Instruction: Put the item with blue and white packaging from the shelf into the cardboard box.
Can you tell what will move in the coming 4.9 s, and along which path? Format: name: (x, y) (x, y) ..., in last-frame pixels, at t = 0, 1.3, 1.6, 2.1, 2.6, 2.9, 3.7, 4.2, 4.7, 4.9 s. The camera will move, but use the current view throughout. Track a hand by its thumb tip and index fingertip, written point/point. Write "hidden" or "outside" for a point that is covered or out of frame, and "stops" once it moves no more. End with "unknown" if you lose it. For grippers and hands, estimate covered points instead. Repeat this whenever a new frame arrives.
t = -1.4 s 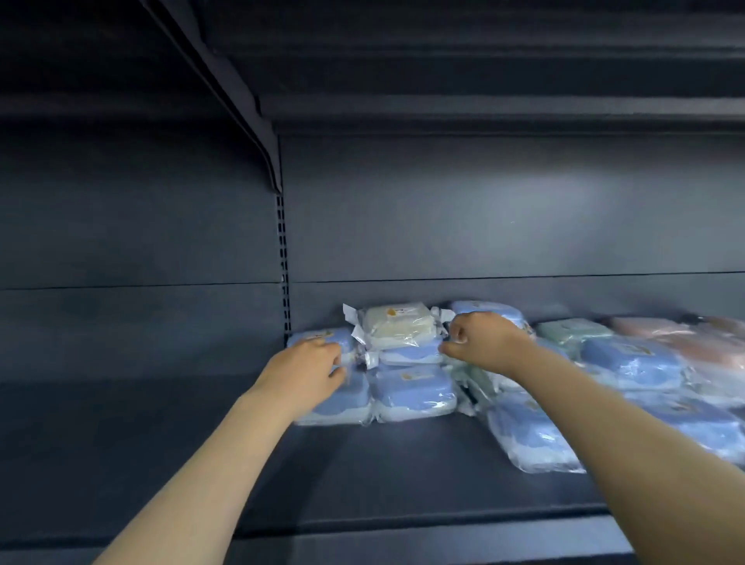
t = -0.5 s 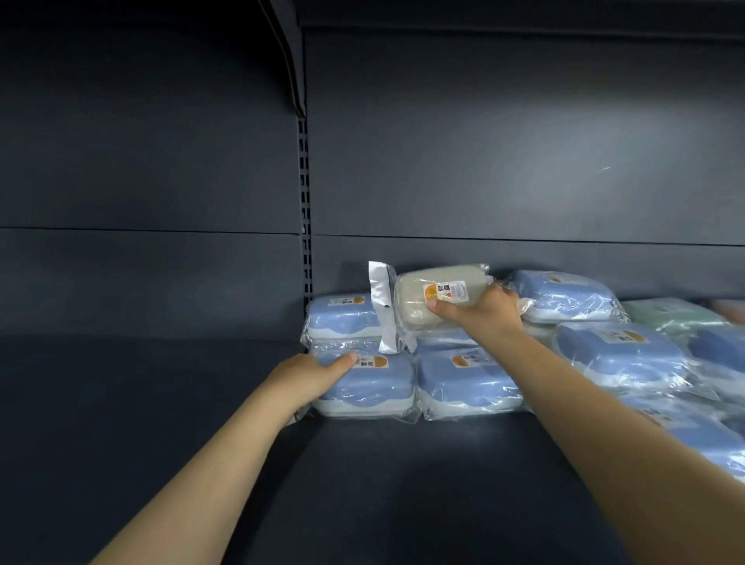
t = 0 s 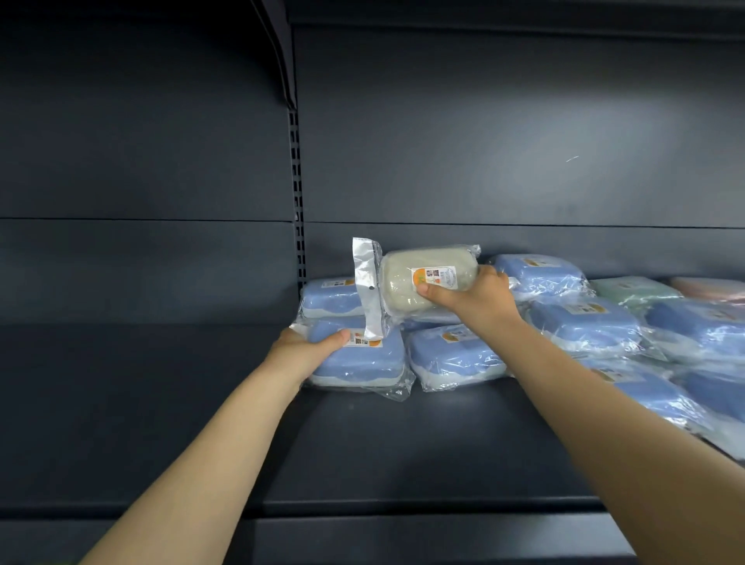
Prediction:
beige soap box in clear wrapper: (426, 281) outside outside outside outside outside outside outside outside outside
blue and white wrapped soap box: (357, 355) outside outside outside outside outside outside stops
left hand: (349, 329)/(318, 335) outside outside outside outside outside outside outside outside outside
right hand: (418, 286)/(462, 275) outside outside outside outside outside outside outside outside outside

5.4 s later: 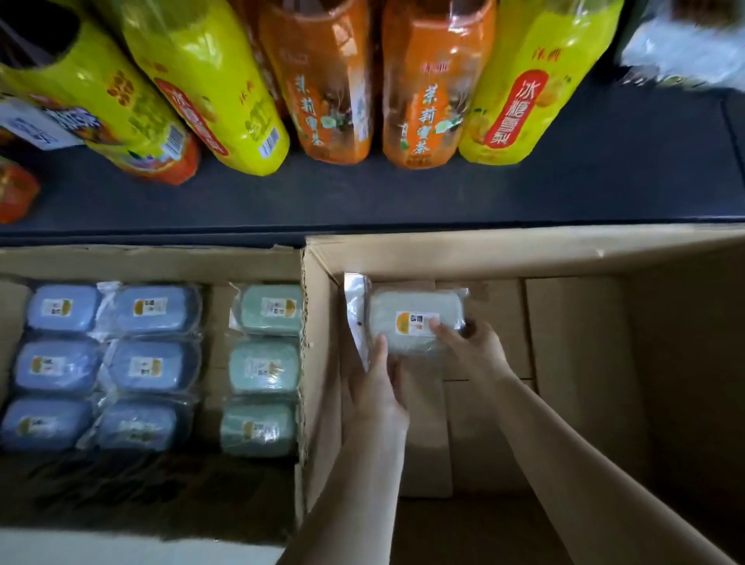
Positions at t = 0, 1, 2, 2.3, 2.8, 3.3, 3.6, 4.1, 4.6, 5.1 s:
beige soap box in clear wrapper: (414, 322) (381, 324) stops
right hand: (429, 317)/(438, 325) (403, 329)/(422, 317) unknown

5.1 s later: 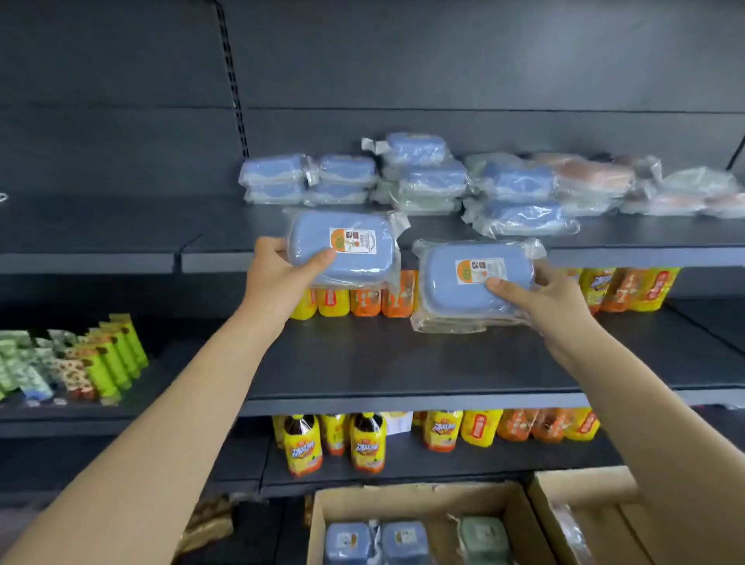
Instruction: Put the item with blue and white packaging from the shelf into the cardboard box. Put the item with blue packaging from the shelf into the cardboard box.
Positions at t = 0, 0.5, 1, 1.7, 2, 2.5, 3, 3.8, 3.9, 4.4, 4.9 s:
blue and white wrapped soap box: (342, 246) (409, 493) (374, 547) (358, 539) (354, 537) stops
blue and white wrapped soap box: (476, 278) (538, 523) (464, 546) (418, 548) (414, 544) (404, 540) stops
left hand: (331, 247)/(296, 244) (398, 495)/(368, 499) (355, 541)/(344, 541) (342, 537)/(348, 554) (350, 534)/(347, 550) (346, 537)/(340, 560) outside (454, 420)/(443, 404) (488, 401)/(471, 382) (580, 244)/(553, 238) (468, 146)/(459, 147)
right hand: (481, 281)/(495, 266) (552, 522)/(563, 493) (461, 532)/(489, 525) (421, 547)/(432, 555) (416, 541)/(436, 538) (404, 536)/(426, 536) outside/(437, 561) (546, 419)/(533, 393) (586, 401)/(571, 371) (671, 255)/(648, 232) (560, 179)/(565, 174)

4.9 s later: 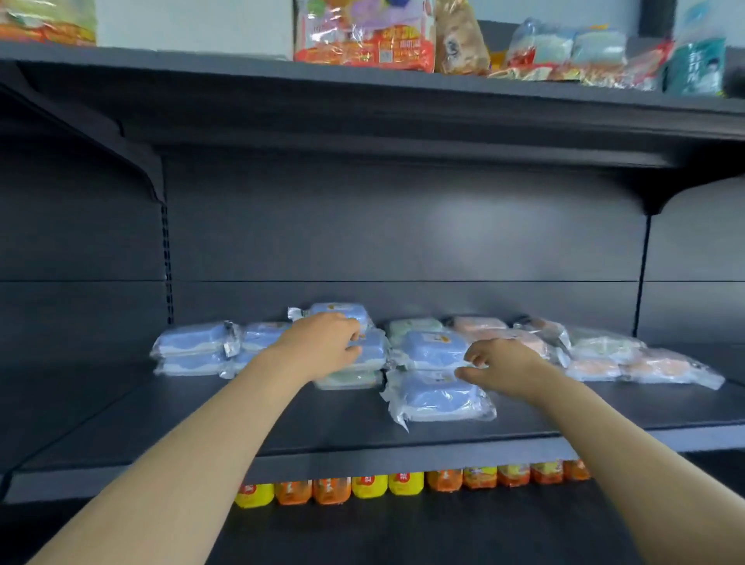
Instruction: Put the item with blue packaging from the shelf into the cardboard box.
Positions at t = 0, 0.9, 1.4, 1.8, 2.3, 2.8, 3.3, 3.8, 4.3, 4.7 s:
blue and white wrapped soap box: (365, 348) (357, 348) (353, 353) (336, 376) outside outside outside outside outside outside
blue and white wrapped soap box: (439, 395) (436, 392) (443, 391) (443, 415) outside outside outside outside outside outside
left hand: (358, 339)/(354, 336) (351, 341)/(332, 348) (342, 346)/(322, 341) (320, 369)/(294, 366) outside outside outside outside outside outside
right hand: (454, 368)/(464, 358) (430, 382)/(468, 382) (437, 390)/(485, 376) (436, 414)/(486, 397) outside outside outside outside outside outside

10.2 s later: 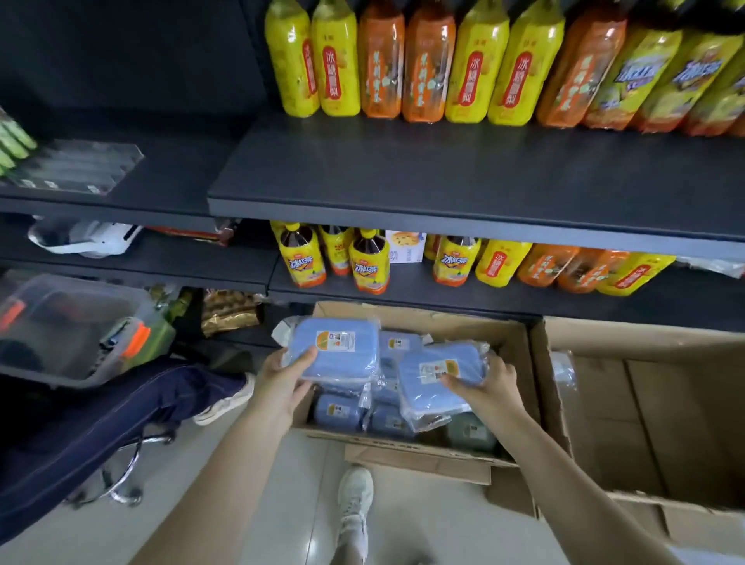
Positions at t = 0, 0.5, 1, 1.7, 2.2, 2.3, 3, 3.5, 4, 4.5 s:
blue and white wrapped soap box: (334, 351) (326, 384) (339, 406) (339, 407) (340, 407) (337, 410) (337, 410) hidden hidden hidden
blue and white wrapped soap box: (442, 377) (400, 400) (393, 414) (390, 418) (389, 416) (387, 417) (387, 417) hidden hidden hidden
left hand: (319, 352)/(311, 345) (321, 377)/(308, 386) (328, 399)/(310, 402) (345, 415)/(319, 396) (336, 407)/(323, 397) (333, 395)/(327, 392) (422, 312)/(418, 298) unknown
right hand: (441, 378)/(477, 362) (397, 391)/(423, 411) (392, 408)/(413, 423) (386, 419)/(417, 413) (392, 415)/(416, 410) (402, 408)/(417, 405) (524, 338)/(531, 320) outside unknown

